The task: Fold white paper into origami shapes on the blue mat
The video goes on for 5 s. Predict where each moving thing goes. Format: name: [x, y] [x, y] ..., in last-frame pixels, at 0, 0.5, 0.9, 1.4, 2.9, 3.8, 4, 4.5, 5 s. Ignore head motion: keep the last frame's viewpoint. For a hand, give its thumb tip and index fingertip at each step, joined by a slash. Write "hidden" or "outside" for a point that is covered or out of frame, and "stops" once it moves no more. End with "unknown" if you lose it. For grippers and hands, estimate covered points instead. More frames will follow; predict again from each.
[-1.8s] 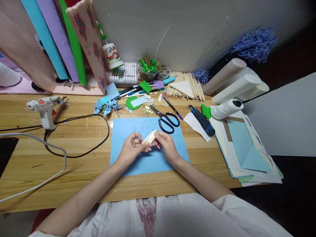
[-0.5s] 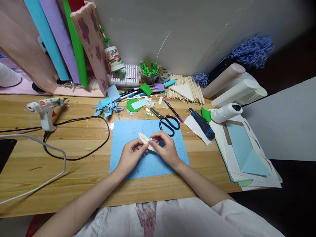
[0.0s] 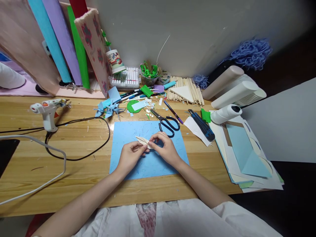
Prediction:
left hand: [150, 145]/[149, 147] [149, 145]/[149, 148] [147, 144]/[149, 146] [147, 147]/[149, 143] [149, 146]/[149, 145] [148, 146]/[145, 141] [149, 146]/[147, 143] [148, 146]/[149, 145] [149, 147]/[141, 145]
right hand: [150, 142]/[150, 142] [150, 145]/[150, 146] [150, 147]/[148, 149] [152, 148]/[150, 145] [151, 144]/[152, 142] [150, 145]/[151, 141] [150, 144]/[150, 143] [152, 145]/[150, 147] [149, 145]/[149, 143]

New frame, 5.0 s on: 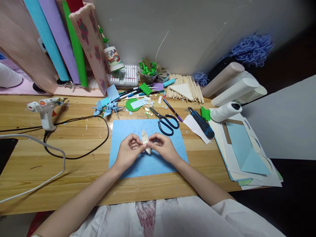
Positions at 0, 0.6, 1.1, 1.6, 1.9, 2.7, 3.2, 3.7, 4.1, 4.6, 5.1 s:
small white origami piece: [146, 142] [147, 144] [148, 142] [147, 140] [146, 140] [147, 145] [149, 149] [149, 146] [149, 146] [148, 148] [147, 147]
left hand: [148, 146]/[140, 143] [148, 144]/[144, 142] [147, 142]/[149, 144] [147, 143]/[148, 144] [147, 142]/[146, 142] [147, 144]/[145, 141] [146, 144]/[149, 144] [148, 146]/[143, 140] [147, 145]/[141, 139] [147, 145]/[142, 141] [145, 143]/[139, 141]
right hand: [148, 143]/[148, 141] [147, 145]/[152, 145] [151, 142]/[149, 145] [150, 143]/[152, 134] [149, 140]/[150, 138] [149, 143]/[150, 140] [150, 143]/[151, 144] [150, 142]/[149, 142] stops

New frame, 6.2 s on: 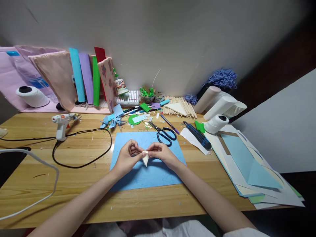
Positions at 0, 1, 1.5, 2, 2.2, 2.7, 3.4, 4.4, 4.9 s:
small white origami piece: [145, 158] [146, 155] [148, 155] [146, 153] [147, 152] [147, 153] [148, 153] [147, 159] [151, 147]
left hand: [147, 152]/[137, 148] [147, 153]/[147, 154] [149, 152]/[149, 155] [147, 150]/[145, 150] [147, 151]/[145, 150] [147, 151]/[145, 150] [149, 153]/[146, 154] [149, 154]/[148, 157] [151, 155]/[150, 151]
right hand: [147, 154]/[148, 152] [148, 151]/[149, 152] [148, 152]/[150, 153] [149, 153]/[150, 151] [149, 153]/[149, 151] [150, 151]/[150, 151] [150, 152]/[152, 151] [148, 154]/[149, 153] [155, 145]/[154, 145]

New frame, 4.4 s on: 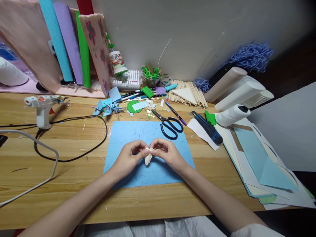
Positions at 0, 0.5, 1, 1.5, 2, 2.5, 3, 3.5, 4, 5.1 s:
small white origami piece: [148, 156] [154, 142] [152, 144] [147, 148] [147, 147] [149, 145] [152, 142] [152, 157] [148, 150] [149, 153]
left hand: [151, 150]/[149, 153] [153, 152]/[152, 146] [151, 148]/[151, 148] [148, 146]/[145, 154] [148, 151]/[147, 156] [144, 143]/[142, 151] [144, 143]/[143, 150] [153, 156]/[157, 156] [147, 147]/[149, 151] [154, 157]/[154, 153]
right hand: [150, 151]/[151, 149] [158, 140]/[158, 139] [157, 141]/[157, 139] [148, 151]/[146, 150] [149, 151]/[148, 151] [154, 144]/[153, 147] [160, 142]/[158, 144] [156, 144]/[156, 149] [151, 151]/[150, 148] [153, 150]/[150, 153]

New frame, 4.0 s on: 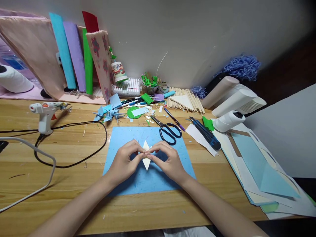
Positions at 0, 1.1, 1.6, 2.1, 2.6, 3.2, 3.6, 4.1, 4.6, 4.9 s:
small white origami piece: [147, 155] [148, 159] [146, 161] [146, 158] [147, 164] [146, 169] [147, 169] [147, 164] [146, 161] [147, 160]
left hand: [146, 153]/[148, 156] [153, 162]/[153, 158] [153, 166]/[152, 155] [149, 155]/[150, 158] [152, 158]/[150, 163] [154, 165]/[151, 168] [154, 165]/[151, 169] [151, 161]/[150, 162] [149, 160]/[149, 159] [149, 159]/[149, 159]
right hand: [150, 156]/[149, 154] [152, 156]/[149, 158] [150, 160]/[148, 161] [152, 153]/[149, 153] [153, 159]/[151, 158] [156, 164]/[152, 165] [156, 166]/[153, 165] [154, 163]/[152, 162] [153, 158]/[152, 160] [153, 159]/[152, 159]

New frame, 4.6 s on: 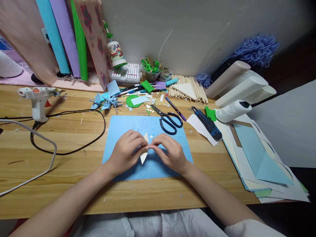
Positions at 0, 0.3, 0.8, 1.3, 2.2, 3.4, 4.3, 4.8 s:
small white origami piece: [145, 149] [146, 149] [149, 151] [149, 153] [121, 103] stops
diagonally creased white paper square: [186, 90] [186, 90] [186, 90] [186, 90] [186, 90] [184, 85] [144, 128] [137, 134]
left hand: [148, 148]/[148, 148] [148, 148]/[148, 148] [152, 151]/[154, 141] [154, 153]/[157, 146] [118, 125]/[116, 116] [181, 110]/[185, 107] [104, 209]/[187, 164] [118, 156]/[135, 155]
right hand: [153, 146]/[151, 148] [152, 147]/[151, 148] [156, 147]/[154, 149] [155, 148]/[152, 150] [124, 96]/[123, 99] [184, 92]/[188, 87] [154, 135]/[151, 126] [151, 136]/[147, 131]

